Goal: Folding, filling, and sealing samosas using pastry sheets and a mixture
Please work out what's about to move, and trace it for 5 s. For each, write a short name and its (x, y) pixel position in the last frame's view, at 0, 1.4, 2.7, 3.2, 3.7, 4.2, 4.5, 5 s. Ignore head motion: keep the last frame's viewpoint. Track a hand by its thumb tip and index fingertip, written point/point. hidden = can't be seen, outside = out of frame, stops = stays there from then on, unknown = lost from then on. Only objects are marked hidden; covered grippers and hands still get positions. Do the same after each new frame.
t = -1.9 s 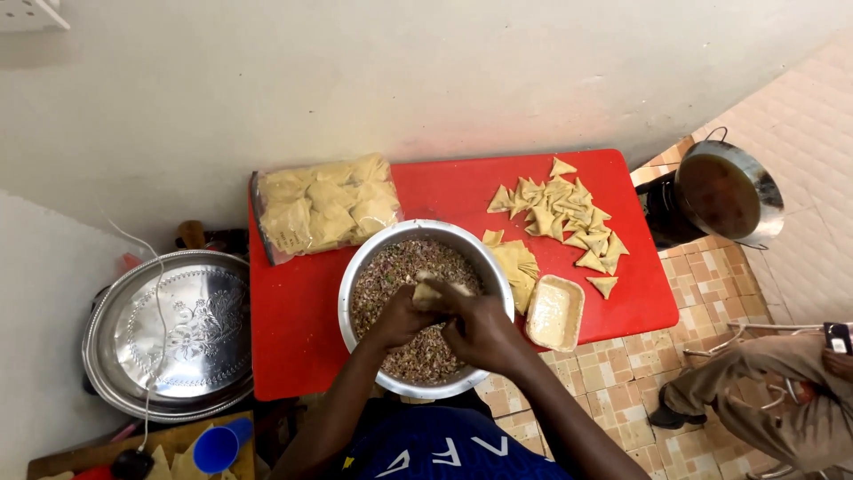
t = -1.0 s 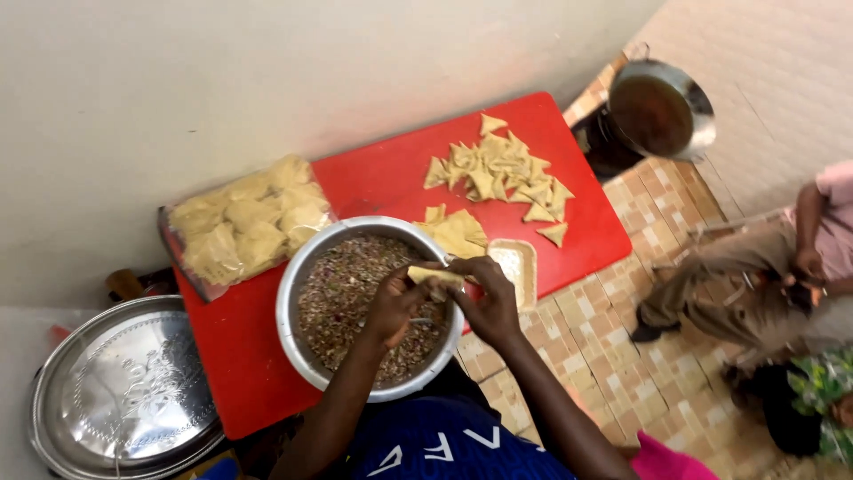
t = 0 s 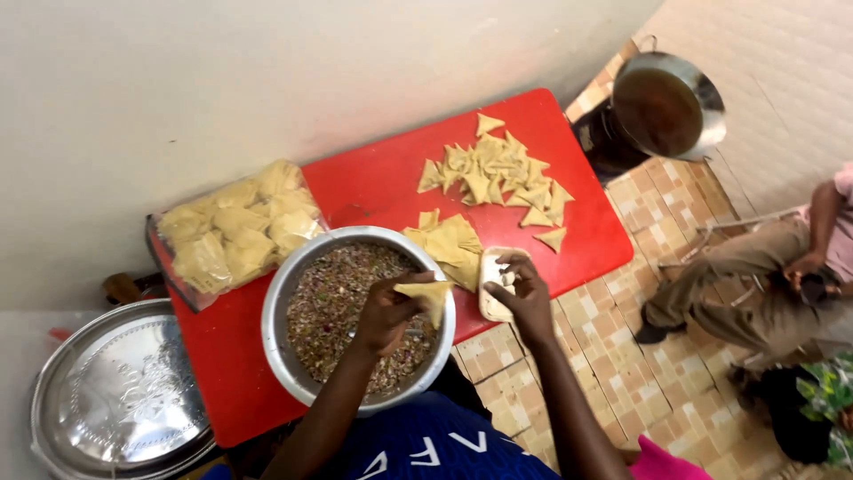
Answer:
samosa pastry wrapper: hidden hidden (367, 281) (327, 292) (304, 310) (314, 319) (297, 310) (254, 321)
metal spoon: (401, 329) (401, 329) (401, 329) (401, 329) (401, 329) (401, 329) (393, 327) (388, 351)
left hand: (432, 304)/(430, 276) (506, 187)/(502, 176) (366, 290)/(348, 260) (336, 300)/(320, 289) (323, 333)/(300, 286) (345, 321)/(326, 278) (325, 352)/(303, 289) (287, 350)/(269, 307)
right hand: (485, 286)/(505, 282) (496, 261)/(494, 243) (378, 278)/(381, 256) (333, 282)/(336, 275) (290, 288)/(282, 282) (281, 281)/(279, 268) (367, 327)/(371, 318) (386, 358)/(380, 351)

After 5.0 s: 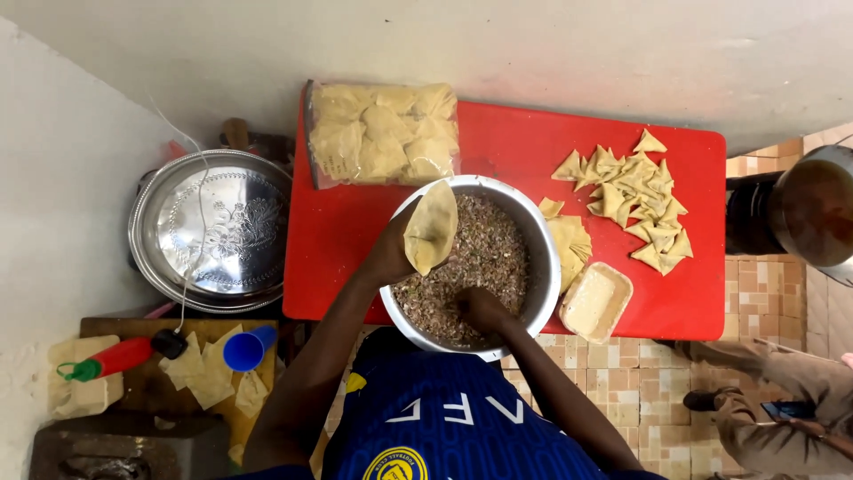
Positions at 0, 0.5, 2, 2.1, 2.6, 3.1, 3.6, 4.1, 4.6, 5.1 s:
samosa pastry wrapper: (431, 229) (453, 241) (481, 270) (482, 268) (500, 259) (492, 237) (491, 244) (488, 247) (498, 246) (515, 248)
metal spoon: (449, 305) (511, 251) hidden hidden (469, 284) stops
left hand: (447, 270)/(451, 224) (463, 281)/(472, 228) (485, 302)/(486, 246) (488, 300)/(485, 230) (519, 275)/(523, 249) (513, 277)/(509, 241) (512, 266)/(524, 245) (507, 274)/(519, 244) (494, 206)/(522, 210) (511, 249)/(512, 231)
right hand: (461, 313)/(455, 303) (529, 270)/(526, 262) (496, 248)/(512, 222) (493, 260)/(512, 239) (520, 242)/(527, 229) (521, 277)/(501, 248) (511, 271)/(500, 239) (489, 262)/(494, 241) (495, 255)/(504, 225) (519, 253)/(530, 223)

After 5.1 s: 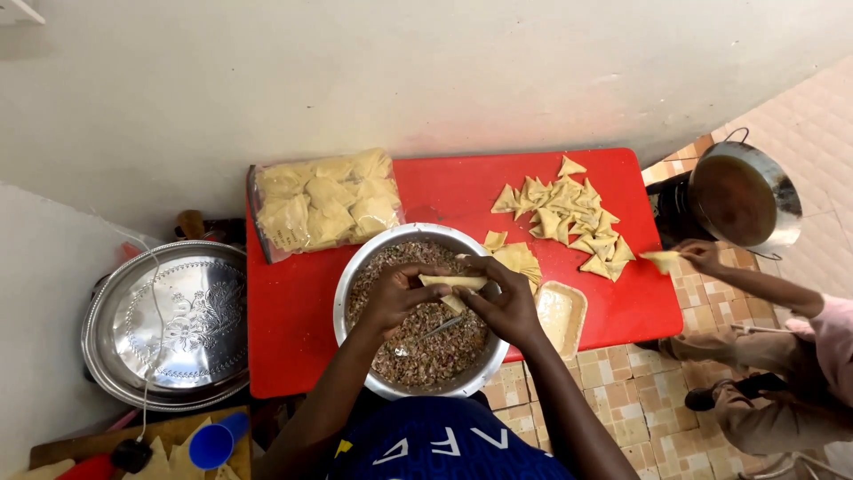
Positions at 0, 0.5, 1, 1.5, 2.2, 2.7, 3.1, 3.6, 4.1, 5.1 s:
samosa pastry wrapper: (453, 287) (457, 259) (476, 275) (496, 294) (461, 261) (488, 277) (539, 267) (538, 226) (537, 195) hidden
samosa pastry wrapper: hidden hidden hidden hidden hidden hidden hidden hidden (526, 257) (466, 281)
left hand: (449, 289)/(448, 272) (451, 268)/(449, 256) (481, 284)/(482, 258) (504, 315)/(505, 275) (456, 261)/(462, 261) (484, 271)/(473, 242) (550, 283)/(533, 270) (575, 178)/(567, 187) (553, 200)/(548, 186) (464, 289)/(466, 265)
right hand: (457, 291)/(461, 262) (545, 338)/(553, 324) (521, 338)/(529, 331) (559, 302)/(582, 302) (452, 295)/(469, 278) (486, 299)/(511, 266) (545, 283)/(561, 262) (632, 295)/(637, 288) (514, 287)/(511, 263) (488, 266)/(480, 259)

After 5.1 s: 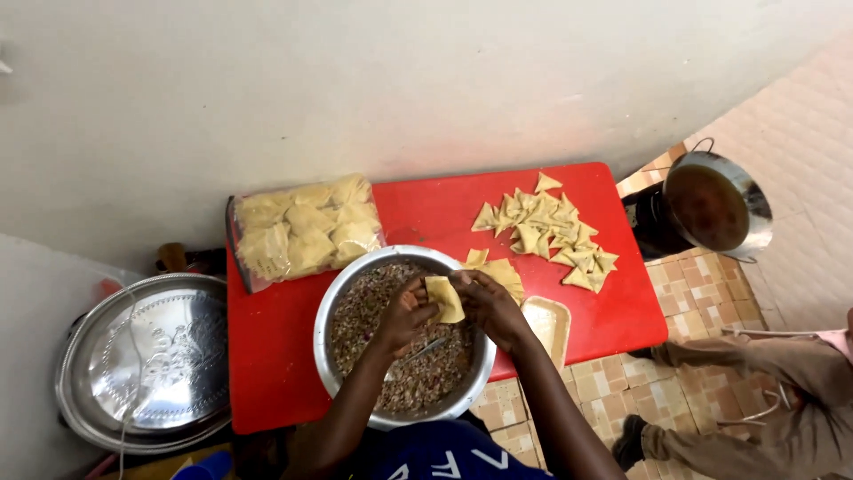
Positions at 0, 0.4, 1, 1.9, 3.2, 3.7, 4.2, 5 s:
samosa pastry wrapper: (444, 299) (414, 308) (405, 299) (381, 302) (350, 315) (375, 317) (385, 324) (401, 326)
metal spoon: (420, 352) (420, 352) (420, 352) (420, 352) (401, 358) (439, 315) (425, 329) (425, 375)
left hand: (441, 306)/(443, 282) (403, 321)/(405, 265) (393, 305)/(379, 282) (397, 331)/(375, 277) (358, 348)/(340, 286) (384, 351)/(370, 290) (390, 361)/(386, 301) (413, 368)/(404, 298)
right hand: (465, 282)/(457, 276) (423, 295)/(420, 283) (415, 296)/(419, 282) (386, 257)/(389, 249) (413, 375)/(405, 369) (444, 336)/(448, 325) (418, 345)/(420, 338) (390, 315)/(400, 293)

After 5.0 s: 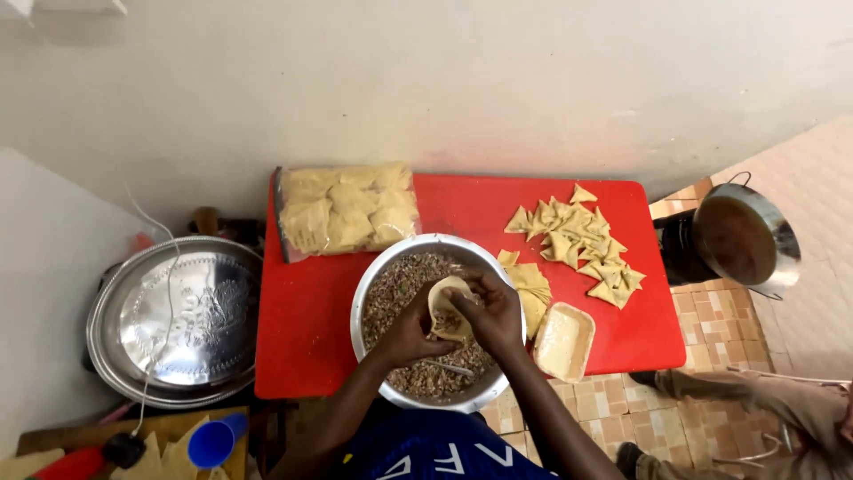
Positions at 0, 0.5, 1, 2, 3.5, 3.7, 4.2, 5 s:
samosa pastry wrapper: (450, 308) (442, 292) (437, 301) (482, 302) (507, 292) (501, 281) (569, 309) (575, 208)
left hand: (456, 351)/(454, 282) (459, 327)/(456, 304) (464, 320)/(470, 306) (487, 300)/(488, 296) (511, 295)/(509, 280) (495, 269)/(492, 258) (583, 307)/(559, 295) (576, 217)/(572, 203)
right hand: (442, 295)/(454, 276) (470, 331)/(462, 294) (458, 324)/(440, 308) (554, 323)/(560, 308) (493, 313)/(513, 291) (510, 310)/(527, 315) (575, 333)/(592, 318) (539, 281)/(538, 273)

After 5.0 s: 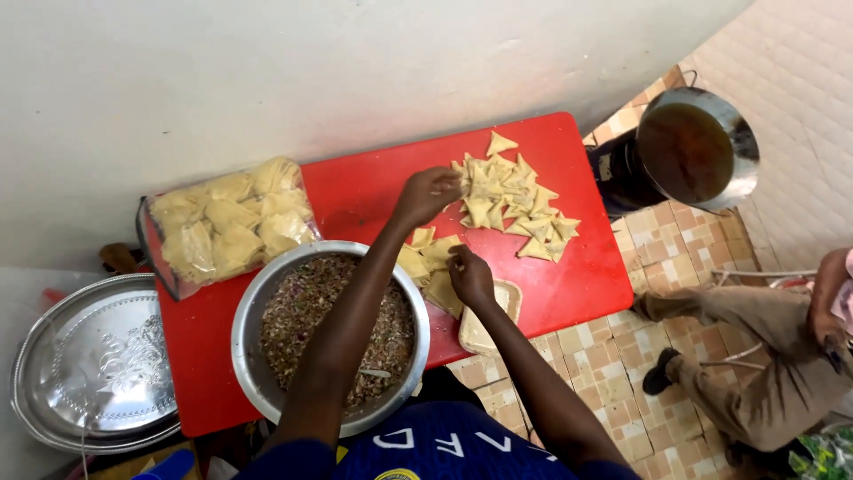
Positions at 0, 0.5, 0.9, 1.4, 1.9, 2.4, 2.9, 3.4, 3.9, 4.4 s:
samosa pastry wrapper: (422, 237) (400, 209) (358, 278) (318, 321) (297, 326) (305, 309) (287, 358) (274, 336) (235, 342) (224, 348)
metal spoon: (375, 373) (375, 373) (375, 373) (375, 373) (375, 373) (375, 373) (375, 373) (352, 364) (356, 358) (342, 347)
left hand: (462, 192)/(459, 173) (359, 286)/(364, 280) (358, 294)/(355, 287) (311, 333)/(320, 318) (276, 317)/(288, 315) (314, 326)/(299, 306) (311, 408)/(295, 327) (307, 357)/(294, 314) (270, 361)/(263, 335) (263, 363)/(246, 347)
right hand: (450, 262)/(449, 253) (401, 213)/(408, 196) (374, 271)/(383, 245) (344, 304)/(347, 270) (317, 326)/(318, 295) (316, 314)/(316, 301) (287, 325)/(284, 306) (346, 357)/(354, 356) (365, 382)/(370, 374) (346, 377)/(337, 371)

